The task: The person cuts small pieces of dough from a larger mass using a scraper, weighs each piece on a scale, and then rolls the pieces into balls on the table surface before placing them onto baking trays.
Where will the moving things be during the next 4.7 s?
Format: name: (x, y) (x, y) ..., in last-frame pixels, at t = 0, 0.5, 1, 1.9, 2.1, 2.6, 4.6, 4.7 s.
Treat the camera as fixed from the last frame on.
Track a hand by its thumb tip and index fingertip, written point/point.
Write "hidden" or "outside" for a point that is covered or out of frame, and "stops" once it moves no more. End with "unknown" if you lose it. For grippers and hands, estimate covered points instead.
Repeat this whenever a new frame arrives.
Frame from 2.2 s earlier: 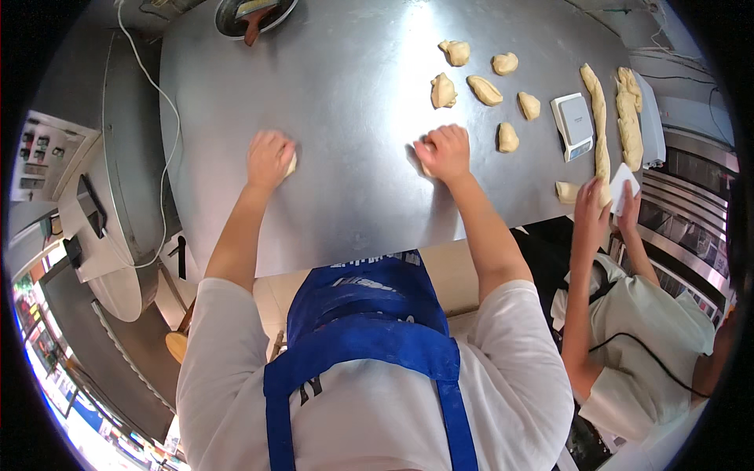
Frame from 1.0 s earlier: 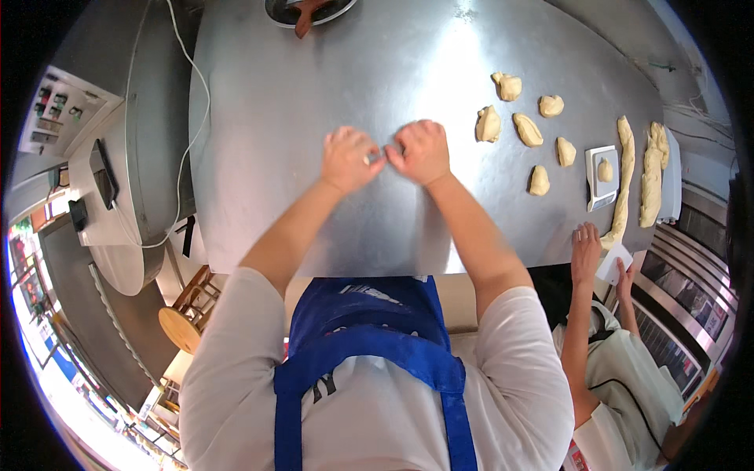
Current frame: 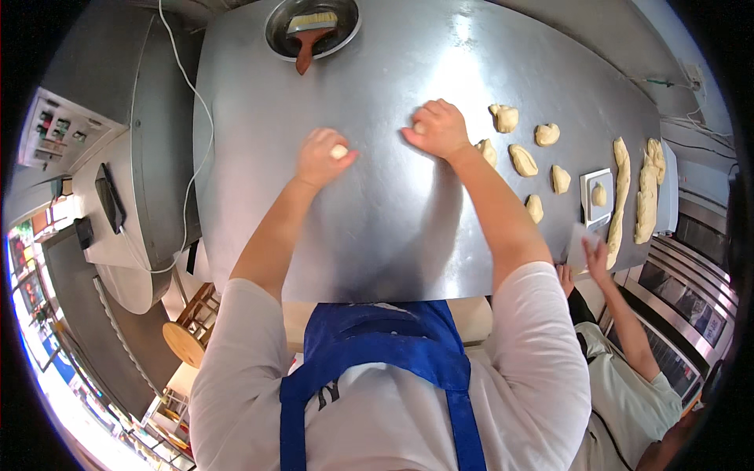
small dough ball: (337, 151) (319, 142) (310, 246) (304, 156) (327, 185) (318, 153) (299, 227) (298, 245)
small dough ball: (422, 127) (421, 111) (443, 238) (424, 136) (397, 155) (411, 115) (425, 183) (428, 202)
left hand: (356, 159)/(345, 153) (339, 143)/(326, 130) (325, 243)/(315, 229) (331, 153)/(317, 150) (332, 166)/(325, 162) (323, 158)/(314, 141) (305, 226)/(303, 216) (311, 238)/(306, 228)
right hand: (404, 131)/(416, 126) (407, 114)/(416, 98) (436, 232)/(440, 223) (412, 139)/(422, 137) (388, 149)/(395, 145) (401, 119)/(408, 97) (422, 168)/(428, 155) (426, 191)/(431, 179)

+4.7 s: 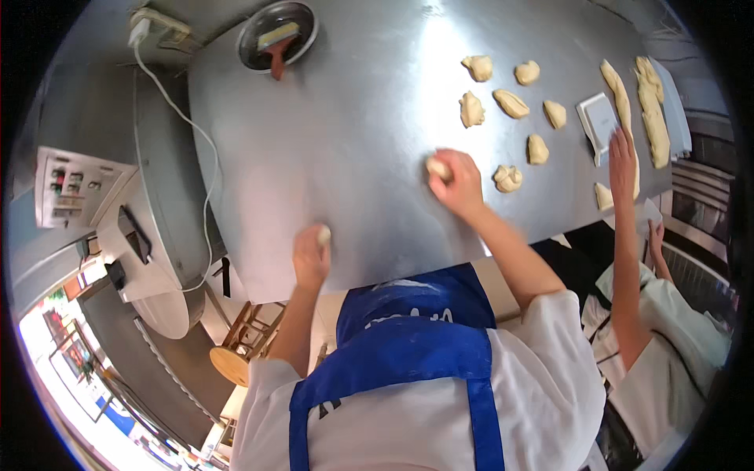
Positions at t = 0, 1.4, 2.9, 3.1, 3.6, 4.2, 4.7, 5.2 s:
small dough ball: (322, 235) (285, 143) (306, 179) (332, 177) (320, 169) (327, 177) (301, 158) (329, 233)
small dough ball: (438, 168) (401, 94) (419, 123) (390, 133) (413, 105) (440, 156) (424, 121) (454, 177)
left hand: (333, 227)/(326, 217) (301, 133)/(290, 131) (326, 168)/(318, 173) (341, 166)/(334, 166) (327, 173)/(314, 163) (356, 179)/(341, 163) (322, 150)/(304, 149) (342, 225)/(330, 217)
right hand: (433, 159)/(435, 146) (390, 103)/(391, 88) (402, 130)/(411, 118) (379, 140)/(387, 128) (409, 110)/(411, 92) (428, 160)/(438, 150) (411, 133)/(415, 112) (445, 176)/(446, 168)

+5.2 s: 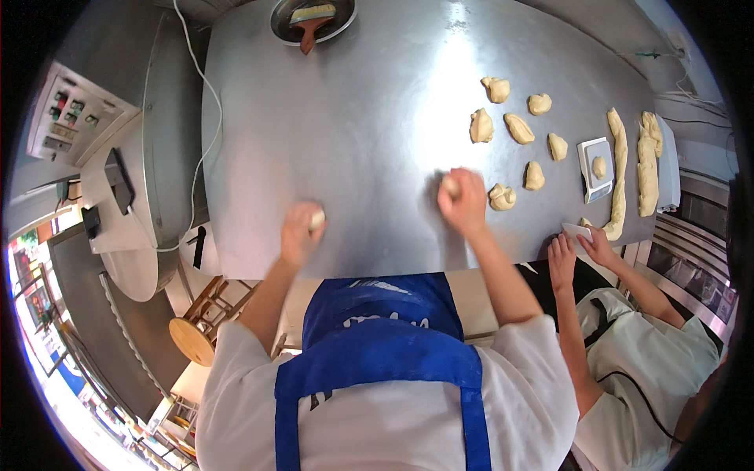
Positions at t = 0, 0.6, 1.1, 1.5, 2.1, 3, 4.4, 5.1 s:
small dough ball: (316, 219) (310, 201) (301, 185) (283, 165) (388, 297) outside outside hidden
small dough ball: (451, 186) (452, 190) (432, 172) (440, 136) (443, 357) (412, 467) hidden hidden
left hand: (331, 214)/(320, 203) (329, 189)/(317, 189) (308, 168)/(299, 165) (296, 160)/(280, 142) (388, 262)/(395, 253) (423, 470)/(431, 470) (331, 298)/(337, 284) (424, 244)/(420, 225)
right hand: (442, 184)/(445, 176) (435, 181)/(441, 179) (421, 164)/(430, 160) (437, 146)/(437, 118) (436, 358)/(453, 353) (405, 461)/outside (381, 321)/(395, 311) (484, 192)/(479, 187)

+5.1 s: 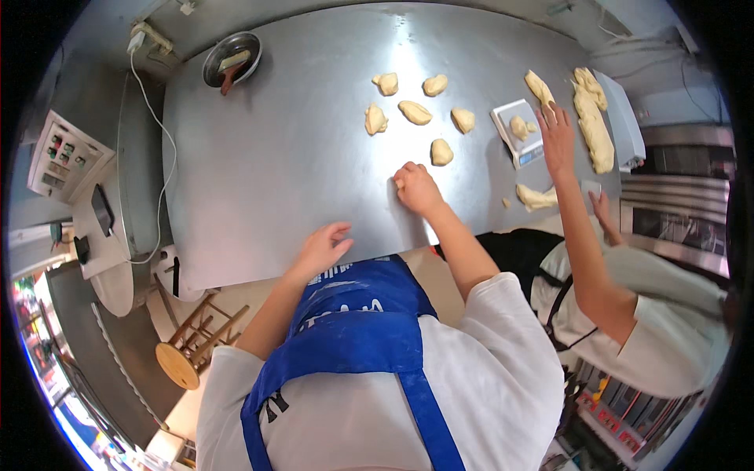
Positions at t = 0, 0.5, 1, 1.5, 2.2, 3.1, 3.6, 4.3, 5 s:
small dough piece: (403, 181) (308, 210) (262, 224) (268, 211) (277, 194) (282, 188) (290, 170) (262, 152) (283, 192)
small dough piece: (375, 119) (379, 118) (357, 191) (357, 176) (328, 159) (327, 143) (326, 129) (330, 113) (346, 183)
left hand: (349, 237)/(345, 222) (295, 199)/(310, 196) (269, 229)/(262, 212) (274, 195)/(272, 196) (292, 192)/(289, 193) (303, 188)/(295, 191) (310, 173)/(298, 172) (280, 152)/(266, 142) (306, 194)/(290, 179)
right hand: (402, 180)/(396, 177) (380, 118)/(384, 104) (358, 203)/(357, 181) (357, 170)/(367, 167) (320, 161)/(328, 160) (325, 145)/(330, 141) (320, 137)/(326, 132) (328, 122)/(333, 107) (335, 199)/(344, 185)

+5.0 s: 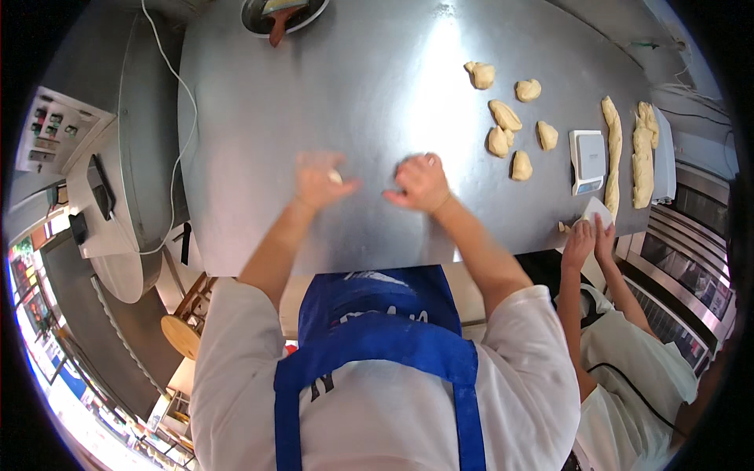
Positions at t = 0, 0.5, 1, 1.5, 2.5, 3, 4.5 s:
small dough piece: (333, 177) (311, 141) (291, 130) (290, 171) (308, 146) (286, 138) (291, 183)
small dough piece: (412, 179) (406, 133) (401, 111) (434, 129) (416, 121) (422, 111) (426, 153)
left hand: (355, 178)/(338, 158) (334, 143)/(318, 134) (317, 129)/(303, 127) (294, 179)/(287, 163) (328, 145)/(320, 146) (307, 133)/(293, 124) (312, 172)/(301, 178)
right hand: (390, 189)/(403, 176) (389, 139)/(404, 132) (389, 113)/(400, 104) (430, 134)/(436, 118) (398, 123)/(411, 119) (412, 119)/(419, 94) (411, 153)/(420, 150)

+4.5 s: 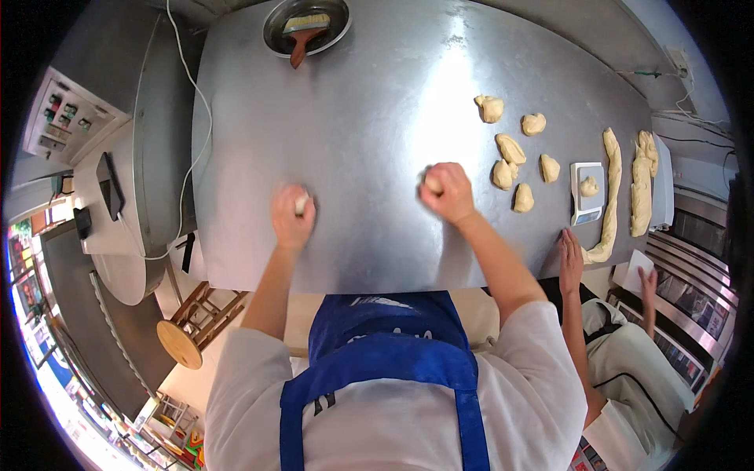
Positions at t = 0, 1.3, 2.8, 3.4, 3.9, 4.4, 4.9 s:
small dough piece: (300, 204) (325, 202) (327, 259) (331, 226) (321, 198) (295, 182) (349, 267)
small dough piece: (435, 183) (432, 192) (447, 245) (422, 218) (423, 191) (435, 162) (435, 334)
left hand: (322, 194)/(310, 199) (349, 209)/(331, 196) (348, 262)/(336, 246) (351, 215)/(338, 211) (336, 184)/(325, 181) (306, 181)/(294, 165) (366, 256)/(367, 258)
right hand: (419, 182)/(428, 179) (423, 191)/(431, 185) (434, 245)/(442, 237) (407, 213)/(418, 211) (409, 191)/(419, 183) (429, 172)/(429, 151) (428, 336)/(443, 330)

